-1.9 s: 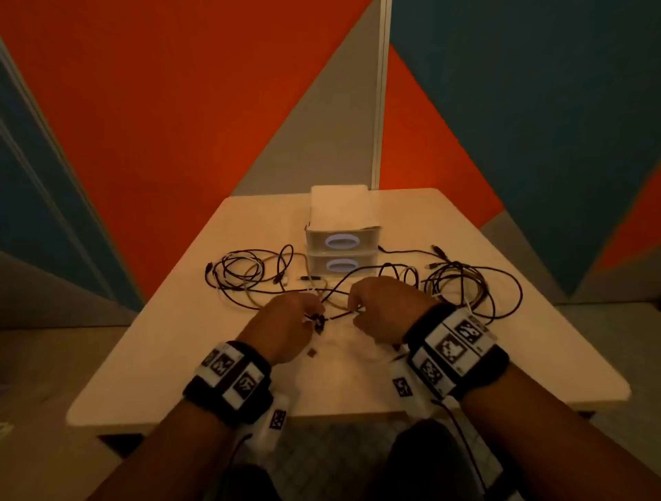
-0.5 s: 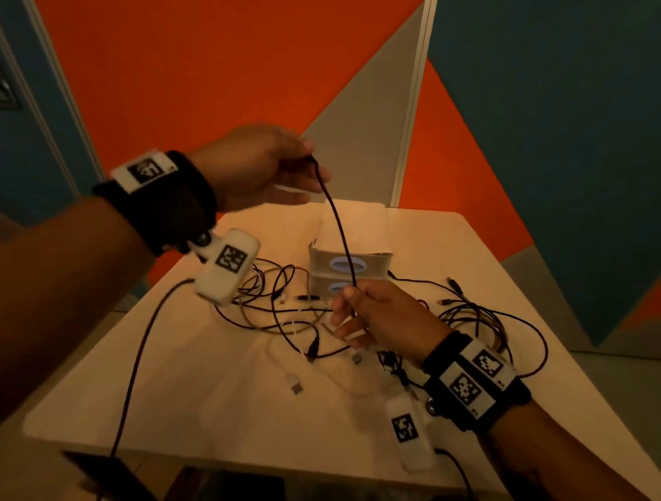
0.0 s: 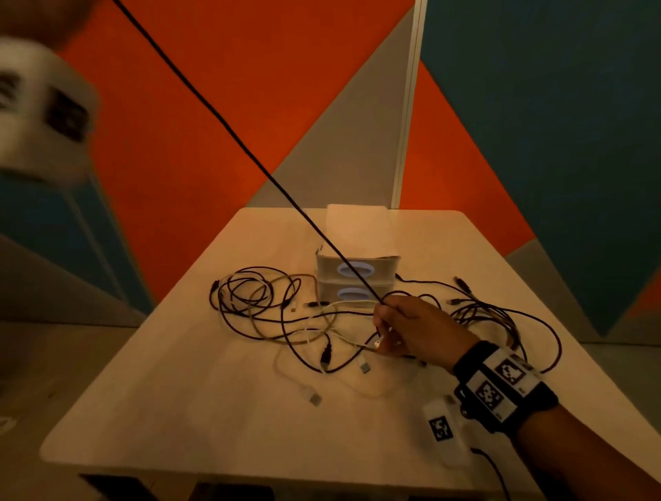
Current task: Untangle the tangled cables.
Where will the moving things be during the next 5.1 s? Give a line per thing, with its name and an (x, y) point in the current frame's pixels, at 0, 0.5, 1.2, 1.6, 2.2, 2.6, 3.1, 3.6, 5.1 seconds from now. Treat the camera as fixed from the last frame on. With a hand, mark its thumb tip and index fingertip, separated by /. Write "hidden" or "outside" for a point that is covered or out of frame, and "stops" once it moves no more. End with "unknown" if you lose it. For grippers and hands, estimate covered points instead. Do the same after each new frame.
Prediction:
thick black USB cable: (253, 160) (334, 295) (375, 302) (325, 223) (401, 303) (379, 265) (269, 207) (357, 251) (367, 281)
tangle of black, white and tan cables: (356, 325) (355, 333) (366, 343) (366, 344) (381, 356) (382, 354) (382, 351) (375, 363) (371, 365)
right hand: (380, 307)/(380, 329) (378, 310)/(374, 339) (383, 322)/(380, 348) (387, 319)/(381, 343) (376, 315)/(355, 320) (381, 328)/(364, 325) (382, 316)/(373, 315) (382, 315)/(374, 328) (376, 319)/(375, 335)

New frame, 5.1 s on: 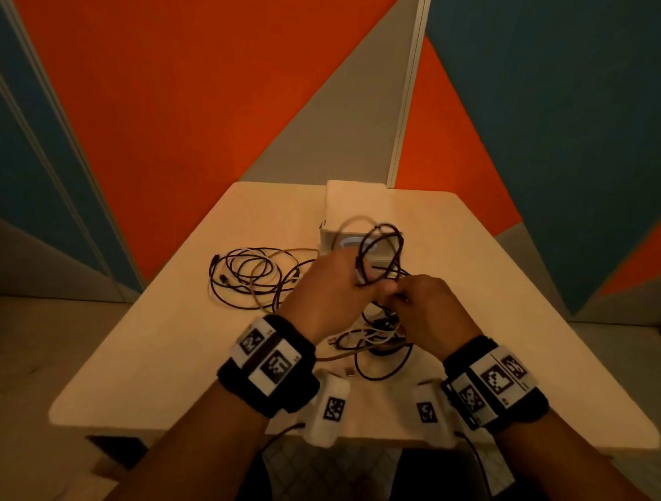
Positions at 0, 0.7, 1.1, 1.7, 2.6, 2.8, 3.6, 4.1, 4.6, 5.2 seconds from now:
thick black USB cable: (377, 253) (364, 248) (347, 243) (356, 250) (367, 258) (360, 253) (331, 253) (324, 258) (336, 273) (344, 282)
tangle of black, white and tan cables: (377, 333) (380, 312) (376, 305) (379, 312) (374, 326) (372, 321) (359, 310) (359, 312) (361, 321) (367, 328)
left hand: (397, 280)/(391, 278) (372, 265)/(370, 289) (362, 260)/(364, 282) (366, 267)/(361, 282) (373, 281)/(373, 294) (364, 272)/(360, 289) (346, 255)/(355, 264) (337, 262)/(342, 271) (357, 324)/(342, 303) (352, 335)/(341, 279)
right hand: (382, 290)/(381, 305) (414, 303)/(405, 300) (407, 302)/(399, 298) (388, 304)/(371, 306) (382, 338)/(366, 327) (382, 318)/(369, 300) (383, 280)/(379, 291) (382, 304)/(374, 305) (381, 301)/(371, 303) (377, 298)/(379, 305)

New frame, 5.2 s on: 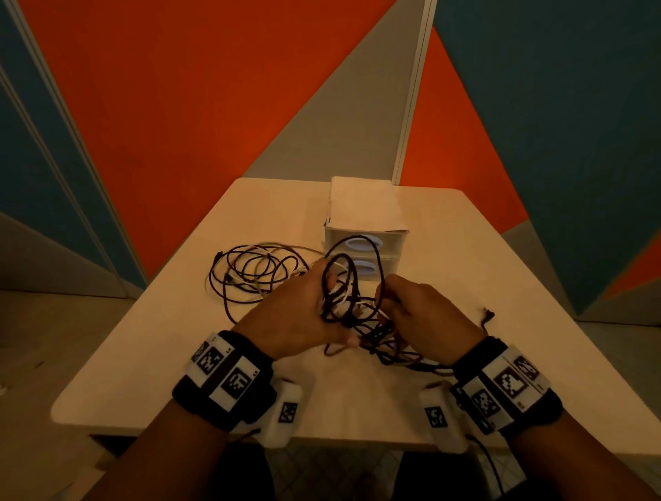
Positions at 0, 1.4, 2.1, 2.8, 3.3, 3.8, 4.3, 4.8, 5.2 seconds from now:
thick black USB cable: (349, 281) (356, 269) (340, 269) (362, 278) (334, 273) (341, 275) (362, 267) (367, 274) (354, 269)
tangle of black, white and tan cables: (372, 329) (372, 324) (373, 314) (379, 310) (373, 320) (374, 325) (385, 327) (383, 336) (374, 329)
left hand: (357, 335)/(346, 277) (367, 323)/(369, 292) (372, 300)/(359, 292) (397, 336)/(359, 294) (359, 311)/(345, 293) (379, 335)/(339, 290) (380, 322)/(351, 287) (382, 331)/(355, 285) (367, 325)/(339, 282)
right hand: (382, 298)/(384, 305) (379, 300)/(392, 290) (364, 337)/(364, 330) (394, 341)/(393, 333) (429, 302)/(411, 319) (421, 302)/(392, 303) (407, 310)/(423, 308) (394, 310)/(404, 321) (426, 287)/(421, 301)

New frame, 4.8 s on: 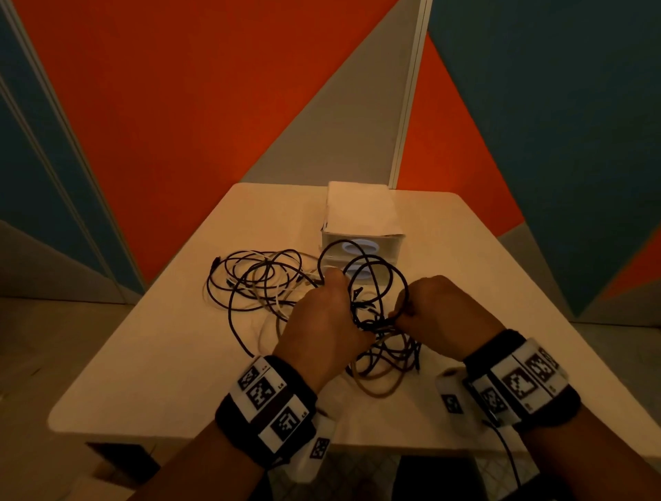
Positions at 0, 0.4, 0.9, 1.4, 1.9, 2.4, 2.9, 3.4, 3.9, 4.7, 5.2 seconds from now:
thick black USB cable: (364, 279) (350, 274) (346, 282) (301, 263) (288, 261) (300, 267) (268, 259) (248, 253) (251, 250) (307, 231) (274, 223)
tangle of black, white and tan cables: (380, 341) (371, 334) (377, 354) (359, 309) (350, 306) (347, 333) (317, 301) (306, 294) (304, 315) (305, 315) (312, 322)
left hand: (379, 335)/(352, 290) (364, 330)/(336, 288) (364, 340)/(335, 299) (300, 303)/(293, 283) (296, 303)/(286, 287) (303, 302)/(292, 285) (277, 289)/(273, 277) (263, 277)/(265, 272) (272, 274)/(272, 269) (320, 235)/(303, 268) (294, 221)/(308, 241)
right hand: (390, 315)/(401, 326) (422, 291)/(417, 306) (402, 312)/(405, 337) (485, 311)/(482, 297) (492, 331)/(477, 310) (464, 327)/(437, 342) (567, 333)/(564, 320) (523, 327)/(517, 324) (537, 334)/(550, 320) (306, 297)/(332, 257) (331, 304)/(338, 278)

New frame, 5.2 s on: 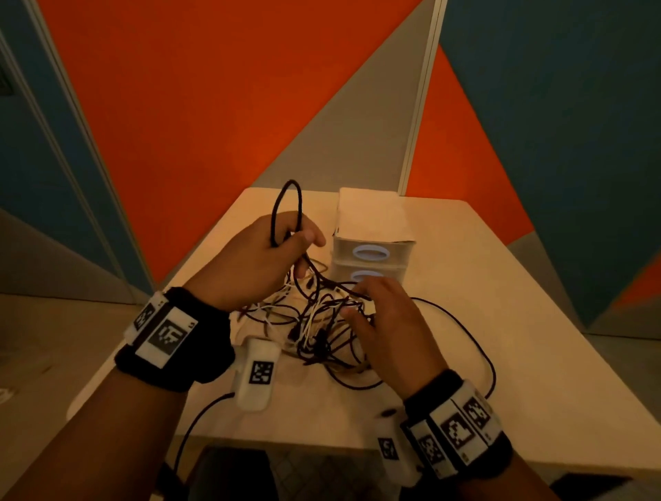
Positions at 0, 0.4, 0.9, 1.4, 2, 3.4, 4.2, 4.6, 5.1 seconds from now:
thick black USB cable: (291, 227) (308, 271) (290, 275) (288, 246) (323, 220) (361, 257) (249, 171) (372, 278) (345, 267)
tangle of black, white and tan cables: (325, 325) (318, 337) (316, 331) (317, 325) (338, 298) (365, 342) (371, 335) (379, 346) (374, 331)
left hand: (311, 226)/(323, 246) (309, 286)/(313, 283) (293, 281)/(296, 278) (309, 246)/(301, 280) (334, 232)/(344, 229) (385, 267)/(394, 260) (260, 146)/(266, 176) (400, 278)/(373, 308) (360, 284)/(340, 299)
right hand: (344, 308)/(351, 283) (335, 317)/(324, 292) (335, 320)/(338, 294) (338, 323)/(343, 298) (338, 276)/(342, 241) (371, 288)/(358, 286) (395, 293)/(388, 297) (383, 287)/(381, 303) (382, 292)/(376, 288)

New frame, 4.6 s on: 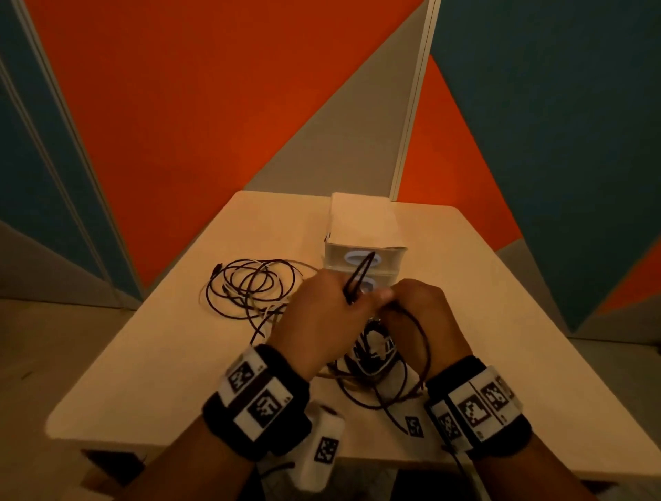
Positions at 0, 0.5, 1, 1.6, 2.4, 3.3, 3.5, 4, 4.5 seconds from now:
thick black USB cable: (364, 284) (337, 273) (328, 277) (323, 249) (335, 281) (350, 289) (352, 290) (342, 282) (330, 277)
tangle of black, white and tan cables: (370, 353) (365, 338) (360, 339) (360, 336) (361, 341) (369, 345) (367, 349) (365, 340) (361, 339)
left hand: (391, 285)/(364, 315) (351, 290)/(331, 306) (338, 286)/(317, 305) (333, 247)/(332, 268) (345, 285)/(335, 305) (369, 293)/(354, 320) (362, 293)/(372, 295) (352, 290)/(345, 316) (353, 282)/(355, 286)
right hand: (374, 294)/(372, 310) (373, 298)/(367, 294) (383, 293)/(378, 296) (386, 320)/(379, 315) (381, 307)/(376, 307) (372, 302)/(364, 295) (371, 289)/(363, 295) (368, 309)/(363, 302) (371, 313)/(367, 315)

